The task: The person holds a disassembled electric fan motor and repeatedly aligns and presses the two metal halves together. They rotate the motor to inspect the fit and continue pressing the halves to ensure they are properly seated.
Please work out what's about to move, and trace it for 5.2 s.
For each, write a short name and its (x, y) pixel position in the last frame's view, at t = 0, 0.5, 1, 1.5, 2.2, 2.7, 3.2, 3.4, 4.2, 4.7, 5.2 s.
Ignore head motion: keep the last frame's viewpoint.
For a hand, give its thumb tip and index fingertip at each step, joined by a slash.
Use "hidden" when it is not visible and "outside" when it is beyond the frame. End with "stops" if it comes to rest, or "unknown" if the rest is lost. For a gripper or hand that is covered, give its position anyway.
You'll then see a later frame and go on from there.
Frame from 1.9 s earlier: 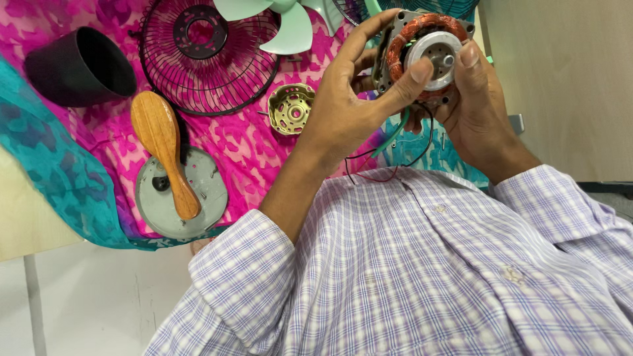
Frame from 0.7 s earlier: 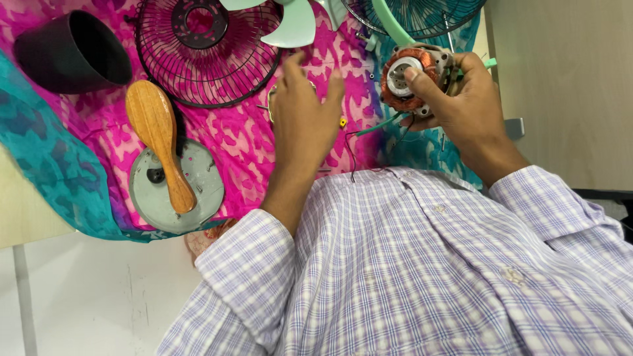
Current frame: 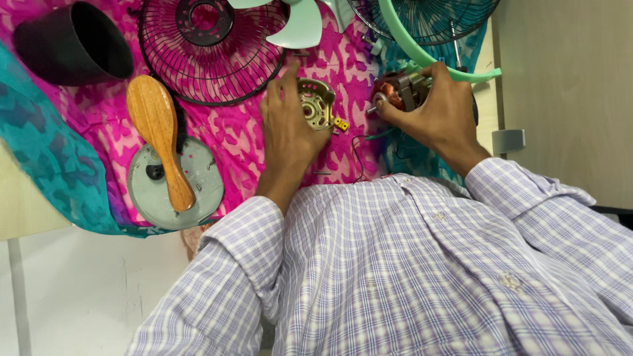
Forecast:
fan motor with copper coils and wires: (404, 92) (404, 87) (404, 82) (407, 82) (403, 85) (396, 85) (383, 92) (380, 93) (414, 81) (421, 82) (406, 69)
brass-colored motor end cap: (314, 104) (365, 106) (370, 90) (363, 93) (363, 96) (377, 88) (362, 92) (360, 90) (392, 79) (410, 74) (406, 63)
left hand: (333, 129)/(297, 61) (370, 133)/(366, 60) (378, 123)/(358, 59) (368, 127)/(353, 67) (365, 130)/(346, 74) (377, 121)/(358, 67) (366, 113)/(350, 66) (364, 110)/(349, 61) (404, 38)/(410, 25) (429, 51)/(406, 41) (372, 48)/(398, 60)
right hand: (383, 107)/(426, 79) (384, 101)/(420, 84) (391, 97)/(415, 86) (392, 97)/(419, 89) (383, 99)/(419, 82) (394, 103)/(401, 76) (393, 122)/(408, 80) (387, 139)/(395, 63) (410, 101)/(405, 79) (426, 110)/(412, 92) (428, 107)/(407, 79)

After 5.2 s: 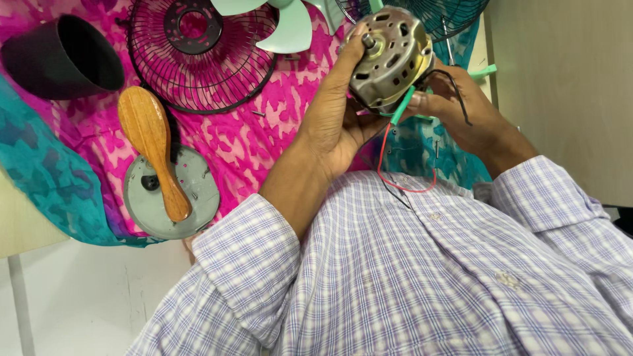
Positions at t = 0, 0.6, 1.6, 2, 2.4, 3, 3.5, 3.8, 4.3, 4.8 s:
fan motor with copper coils and wires: (392, 61) (382, 63) (366, 89) (362, 89) (361, 82) (364, 73) (361, 79) (359, 74) (327, 78) (301, 71)
brass-colored motor end cap: (386, 54) (394, 72) (366, 116) (362, 117) (366, 104) (377, 85) (366, 98) (365, 90) (345, 86) (320, 74)
left hand: (354, 41)/(383, 53) (403, 66)/(378, 27) (382, 129)/(365, 54) (380, 143)/(359, 53) (373, 109)/(347, 45) (375, 97)/(345, 42) (370, 114)/(343, 60) (374, 107)/(342, 50) (361, 102)/(310, 81) (335, 72)/(294, 83)
right hand: (415, 100)/(394, 72) (447, 56)/(401, 69) (376, 128)/(391, 62) (374, 127)/(387, 63) (380, 113)/(387, 49) (391, 105)/(390, 45) (368, 125)/(369, 54) (372, 114)/(375, 43) (412, 87)/(410, 74) (442, 90)/(453, 66)

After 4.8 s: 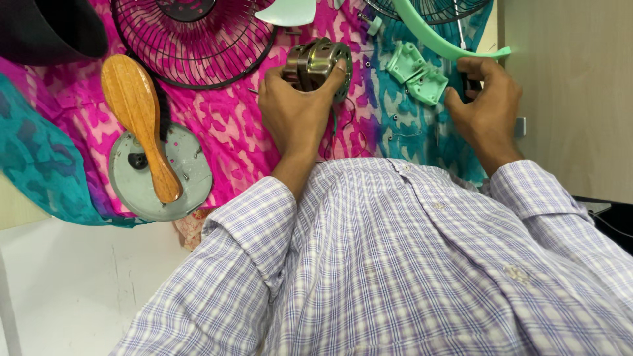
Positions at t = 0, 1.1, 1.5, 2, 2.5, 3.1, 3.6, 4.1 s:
fan motor with copper coils and wires: (313, 66) (310, 66) (310, 66) (310, 66) (310, 66) (310, 66) (310, 66) (289, 88)
brass-colored motor end cap: (332, 71) (327, 67) (327, 67) (327, 67) (327, 67) (327, 67) (327, 67) (310, 91)
long metal bolt: (324, 170) (324, 170) (324, 170) (324, 170) (319, 135) (287, 100) (265, 95) (259, 129)
left hand: (340, 65)/(297, 74) (319, 152)/(302, 119) (332, 141)/(330, 115) (322, 139)/(304, 101) (319, 132)/(307, 126) (282, 80)/(285, 76) (279, 73)/(276, 69) (296, 92)/(283, 80)
right hand: (447, 88)/(460, 65) (418, 107)/(416, 92) (405, 127)/(401, 119) (425, 96)/(418, 82) (415, 101)/(420, 85) (415, 121)/(414, 112) (412, 125)/(420, 114) (421, 122)/(422, 102)

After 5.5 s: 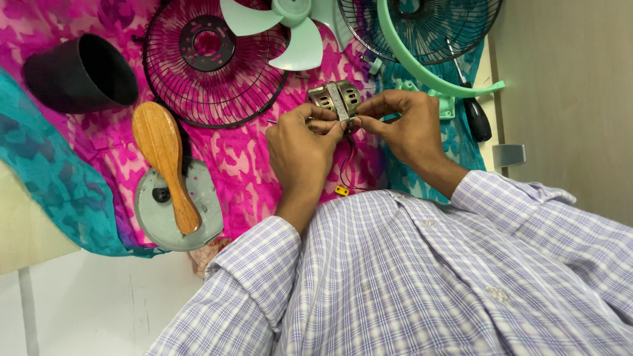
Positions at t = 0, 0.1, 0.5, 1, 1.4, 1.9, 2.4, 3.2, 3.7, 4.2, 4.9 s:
fan motor with copper coils and wires: (331, 102) (334, 102) (335, 107) (346, 116) (347, 119) (346, 125) (347, 120) (343, 120) (345, 117) (348, 116) (350, 114)
brass-colored motor end cap: (351, 98) (353, 97) (352, 102) (362, 111) (362, 113) (362, 119) (364, 114) (360, 114) (361, 112) stops
left hand: (343, 121)/(332, 118) (343, 123)/(332, 119) (332, 127)/(308, 91) (332, 141)/(339, 83) (334, 142)/(340, 83) (335, 141)/(340, 85) stops
right hand: (359, 120)/(362, 110) (360, 120)/(361, 108) (354, 122)/(348, 108) (354, 139)/(357, 123) (354, 134)/(358, 122) (351, 119)/(351, 95) (350, 123)/(348, 93) (352, 125)/(347, 92) (353, 121)/(347, 90) stops

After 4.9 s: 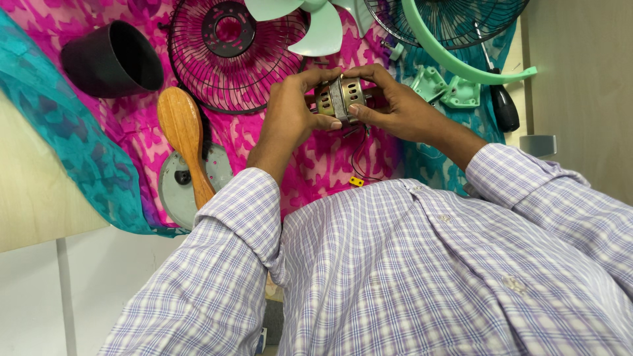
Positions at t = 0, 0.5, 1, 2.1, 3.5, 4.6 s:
brass-colored motor end cap: (353, 96) (353, 96) (355, 96) (357, 96) (358, 95) (367, 97)
left hand: (338, 130)/(336, 71) (338, 130)/(336, 71) (339, 129)/(338, 72) (342, 129)/(339, 72) (340, 128)/(339, 72) (350, 130)/(349, 74)
right hand: (352, 110)/(348, 77) (351, 111)/(347, 77) (353, 111)/(348, 77) (353, 110)/(353, 78) (353, 120)/(352, 78) (361, 118)/(362, 79)

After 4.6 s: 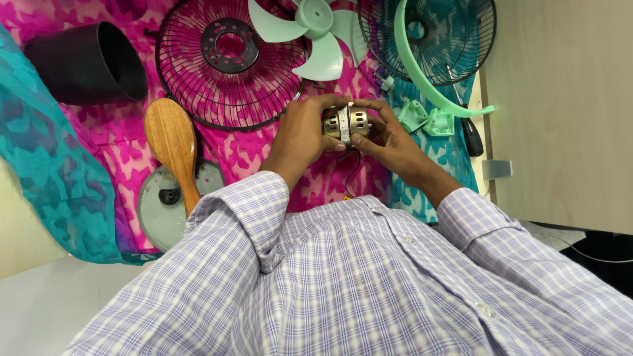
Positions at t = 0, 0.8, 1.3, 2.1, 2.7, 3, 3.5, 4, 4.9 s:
left hand: (341, 150)/(344, 99) (341, 152)/(343, 101) (341, 150)/(343, 100) (344, 149)/(348, 98) (344, 147)/(326, 91) (342, 147)/(327, 96) stops
right hand: (354, 140)/(355, 105) (351, 143)/(352, 106) (350, 150)/(353, 105) (356, 128)/(358, 102) (355, 136)/(358, 99) (354, 137)/(357, 99) (355, 137)/(355, 97) (355, 138)/(358, 99) (360, 139)/(359, 98)

